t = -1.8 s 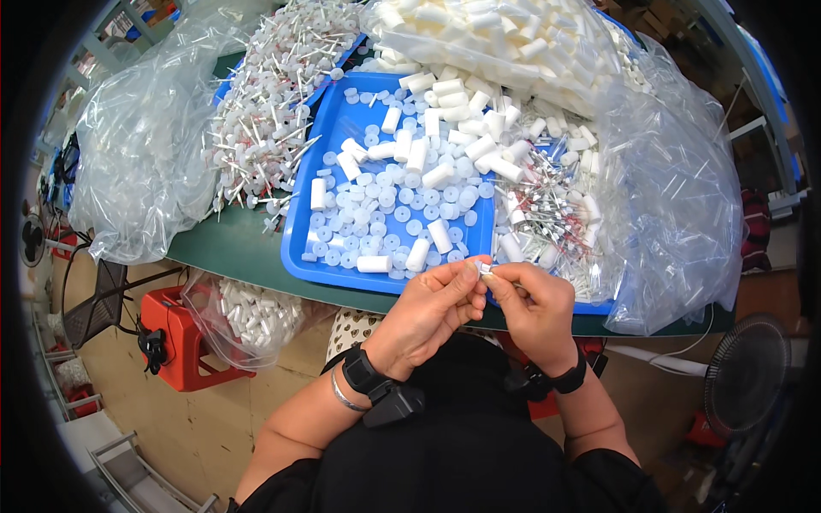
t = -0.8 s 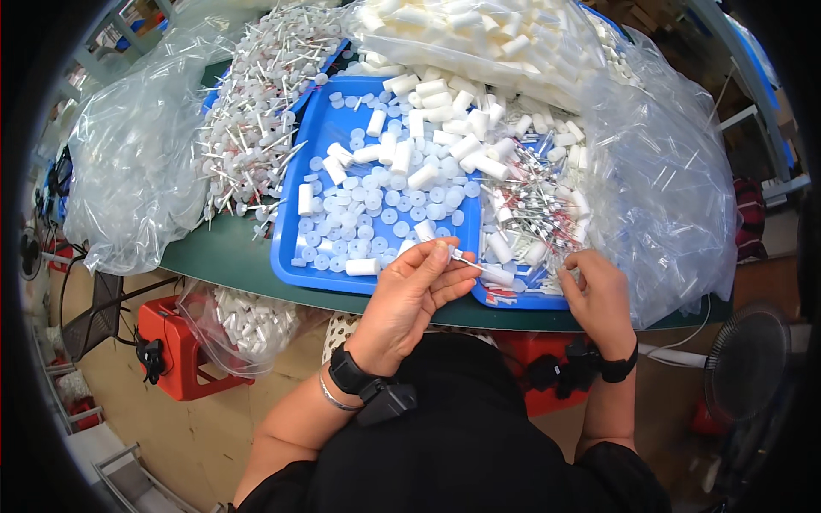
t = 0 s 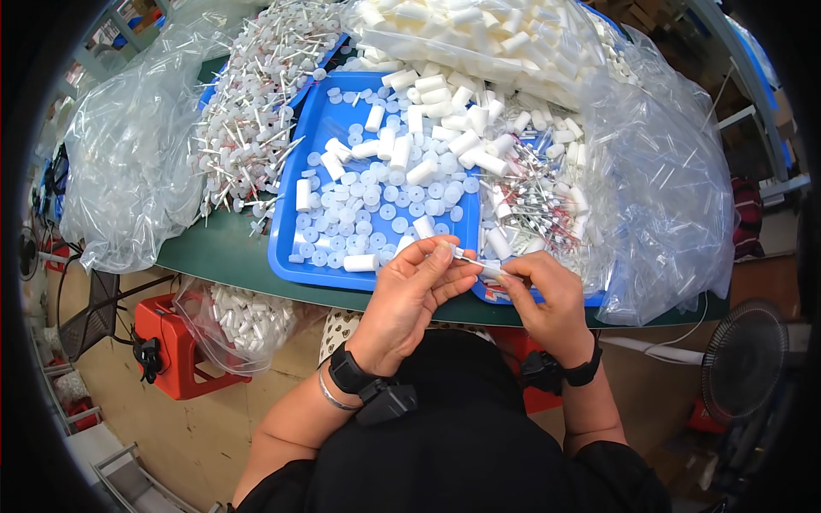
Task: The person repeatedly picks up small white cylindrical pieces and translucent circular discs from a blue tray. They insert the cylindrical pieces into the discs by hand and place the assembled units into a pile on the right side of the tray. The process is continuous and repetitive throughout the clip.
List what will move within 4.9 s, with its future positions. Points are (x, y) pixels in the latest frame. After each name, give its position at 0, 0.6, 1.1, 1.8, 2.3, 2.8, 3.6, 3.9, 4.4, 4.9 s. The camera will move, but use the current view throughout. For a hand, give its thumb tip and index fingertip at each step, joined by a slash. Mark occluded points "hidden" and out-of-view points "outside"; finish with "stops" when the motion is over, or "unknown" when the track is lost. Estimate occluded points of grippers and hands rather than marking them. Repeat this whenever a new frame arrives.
translucent round disc: hidden hidden hidden (452, 250) (464, 264) (466, 265) (474, 262) (449, 247) (455, 249) (447, 248)
thin white stem with wire leads: hidden hidden hidden (574, 225) (529, 248) (485, 270) (484, 268) (472, 270) (479, 261) (471, 261)
left hand: (442, 246)/(457, 241) (316, 167)/(341, 154) (408, 234)/(418, 216) (441, 235)/(457, 233) (450, 249)/(474, 252) (457, 255)/(471, 249) (462, 256)/(481, 257) (434, 238)/(455, 241) (442, 241)/(463, 241) (432, 239)/(451, 240)
right hand: (505, 278)/(510, 269) (532, 228)/(534, 216) (546, 222)/(548, 222) (573, 228)/(569, 218) (530, 253)/(527, 242) (500, 279)/(501, 268) (494, 281)/(489, 270) (567, 273)/(568, 266) (560, 270)/(568, 267) (499, 286)/(505, 273)

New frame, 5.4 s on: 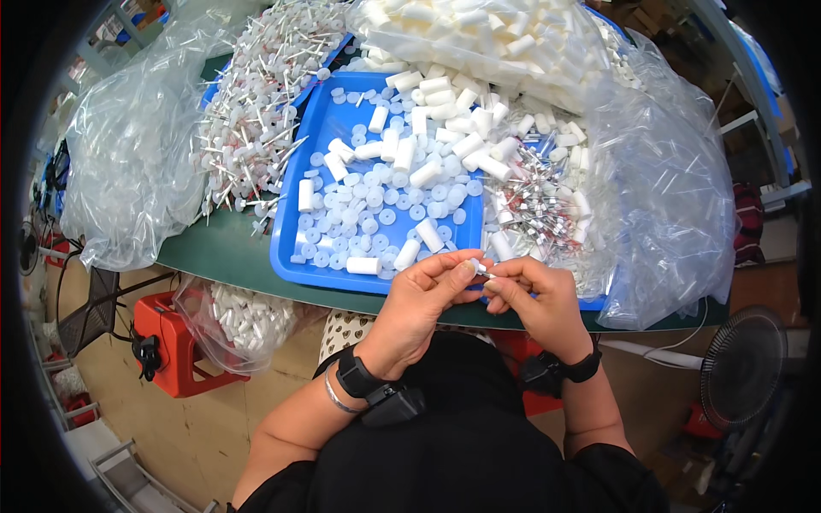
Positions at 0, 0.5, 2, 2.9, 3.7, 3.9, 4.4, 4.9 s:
thin white stem with wire leads: hidden hidden (521, 258) (514, 266) (501, 278) (481, 270) (481, 275) (475, 266)
left hand: (465, 266)/(478, 256) (240, 134)/(280, 122) (445, 256)/(463, 245) (440, 250)/(456, 241) (454, 265)/(466, 251) (454, 264)/(467, 254) (449, 258)/(466, 258) (440, 245)/(458, 246)
right hand: (494, 284)/(493, 277) (531, 225)/(534, 218) (515, 263)/(509, 251) (505, 273)/(498, 265) (494, 283)/(495, 275) (491, 284)/(493, 273) (495, 284)/(494, 266) (562, 284)/(567, 287)

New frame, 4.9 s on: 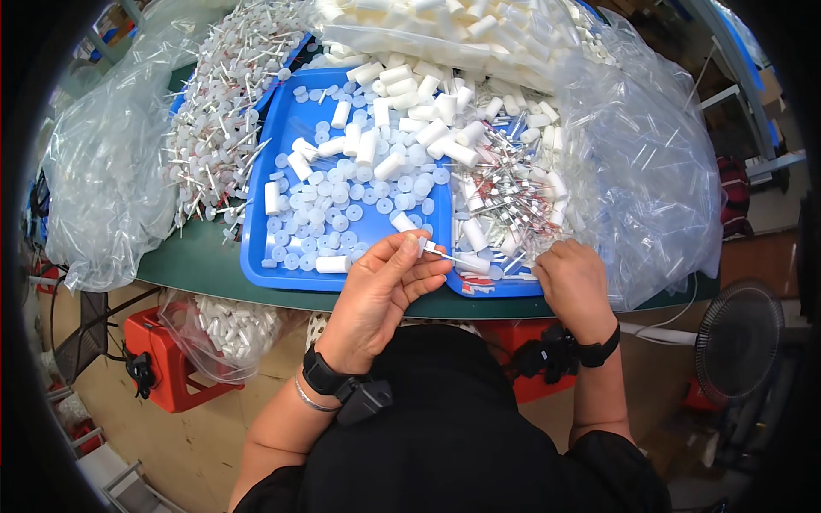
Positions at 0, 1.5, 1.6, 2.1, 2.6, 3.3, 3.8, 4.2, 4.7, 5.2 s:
translucent round disc: hidden hidden hidden hidden (421, 234) (430, 255) (433, 253) (420, 252) (418, 247) (425, 244)
thin white stem with wire leads: hidden hidden hidden hidden (509, 234) (480, 248) (444, 258) (442, 270) (444, 261) (454, 256)
left hand: (409, 237)/(429, 237) (291, 185)/(315, 172) (168, 125)/(209, 107) (360, 234)/(362, 212) (409, 234)/(419, 224) (416, 248)/(434, 241) (422, 258)/(440, 252) (402, 248)/(421, 243) (406, 241)/(426, 240) (414, 239)/(433, 235)
right hand: (544, 269)/(548, 271) (496, 227)/(494, 225) (513, 214)/(513, 206) (532, 215)/(532, 213) (506, 241)/(499, 230) (470, 256)/(470, 247) (457, 269)/(459, 262) (480, 275)/(483, 259) (544, 265)/(548, 270) (507, 281)/(507, 273)

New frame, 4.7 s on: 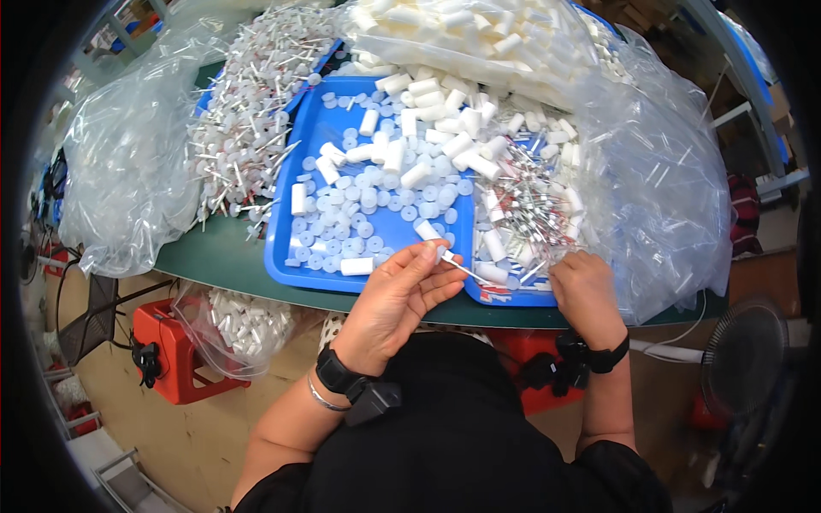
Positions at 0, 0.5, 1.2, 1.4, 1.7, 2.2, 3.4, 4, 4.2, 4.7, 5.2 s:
translucent round disc: (440, 253) (447, 251) (452, 264) (273, 146) hidden hidden hidden hidden hidden hidden hidden
translucent round disc: hidden hidden hidden hidden hidden hidden (459, 262) (462, 257) (463, 260) (462, 262) (447, 247)
thin white stem with wire leads: hidden hidden hidden hidden hidden hidden (530, 246) (526, 249) (514, 264) (474, 266) (472, 266)
left hand: (428, 247)/(447, 247) (437, 245)/(454, 242) (441, 262)/(453, 248) (255, 159)/(283, 140) (399, 227)/(403, 210) (435, 267)/(436, 247) (447, 253)/(470, 250) (447, 254)/(462, 245) (450, 257)/(463, 247) (449, 262)/(465, 254) (434, 246)/(454, 241)
right hand: (558, 276)/(562, 282) (523, 290)/(524, 282) (482, 273)/(465, 287) (527, 237)/(528, 225) (541, 236)/(543, 237) (549, 235)/(546, 234) (529, 251)/(526, 242) (520, 255)/(522, 245) (507, 267)/(513, 259) (489, 273)/(489, 265) (522, 261)/(509, 252)

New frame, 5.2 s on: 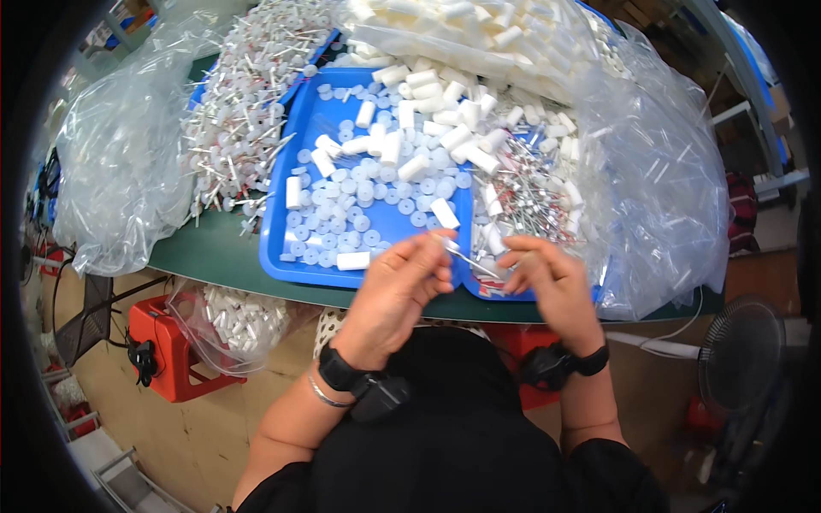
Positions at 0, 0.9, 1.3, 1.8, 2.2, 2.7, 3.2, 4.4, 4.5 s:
thin white stem with wire leads: hidden hidden hidden hidden hidden hidden (490, 247) (464, 258) (466, 259)
left hand: (434, 241)/(453, 236) (426, 237)/(445, 234) (438, 241)/(457, 235) (445, 251)/(462, 241) (436, 255)/(448, 233) (409, 233)/(412, 213) (418, 232)/(421, 223) (440, 253)/(461, 250) (444, 252)/(464, 251)
right hand: (523, 256)/(509, 247) (573, 273)/(576, 270) (525, 279)/(525, 266) (505, 273)/(505, 264) (491, 253)/(476, 263) (514, 246)/(509, 241) (497, 255)/(499, 249) (474, 267)/(480, 266) (474, 267)/(479, 266)

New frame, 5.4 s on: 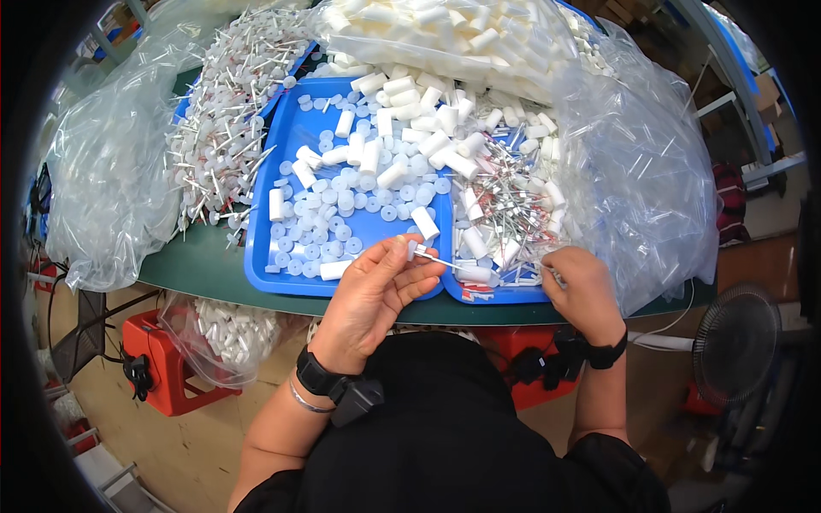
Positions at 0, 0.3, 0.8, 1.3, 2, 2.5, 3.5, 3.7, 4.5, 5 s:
translucent round disc: (412, 249) (435, 255) (425, 256) (440, 263) hidden hidden hidden hidden hidden hidden
thin white stem with wire leads: (436, 259) (462, 268) (452, 265) (459, 268) hidden hidden hidden hidden hidden hidden
thin white stem with wire leads: hidden hidden hidden hidden hidden (535, 225) (490, 254) (489, 264) (445, 265) (447, 267)
left hand: (401, 240)/(421, 240) (424, 249)/(444, 247) (415, 249)/(433, 247) (432, 264)/(447, 250) (382, 228)/(385, 212) (411, 244)/(414, 227) (411, 250)/(444, 258) (407, 248)/(441, 254) (423, 260)/(440, 257) (421, 260)/(439, 253)
right hand: (548, 270)/(549, 268) (509, 288)/(512, 280) (503, 287)/(504, 279) (476, 276)/(473, 284) (499, 236)/(507, 221) (534, 224)/(534, 219) (483, 259)/(488, 246) (480, 269)/(485, 256) (456, 275)/(457, 268) (458, 274)/(448, 276)

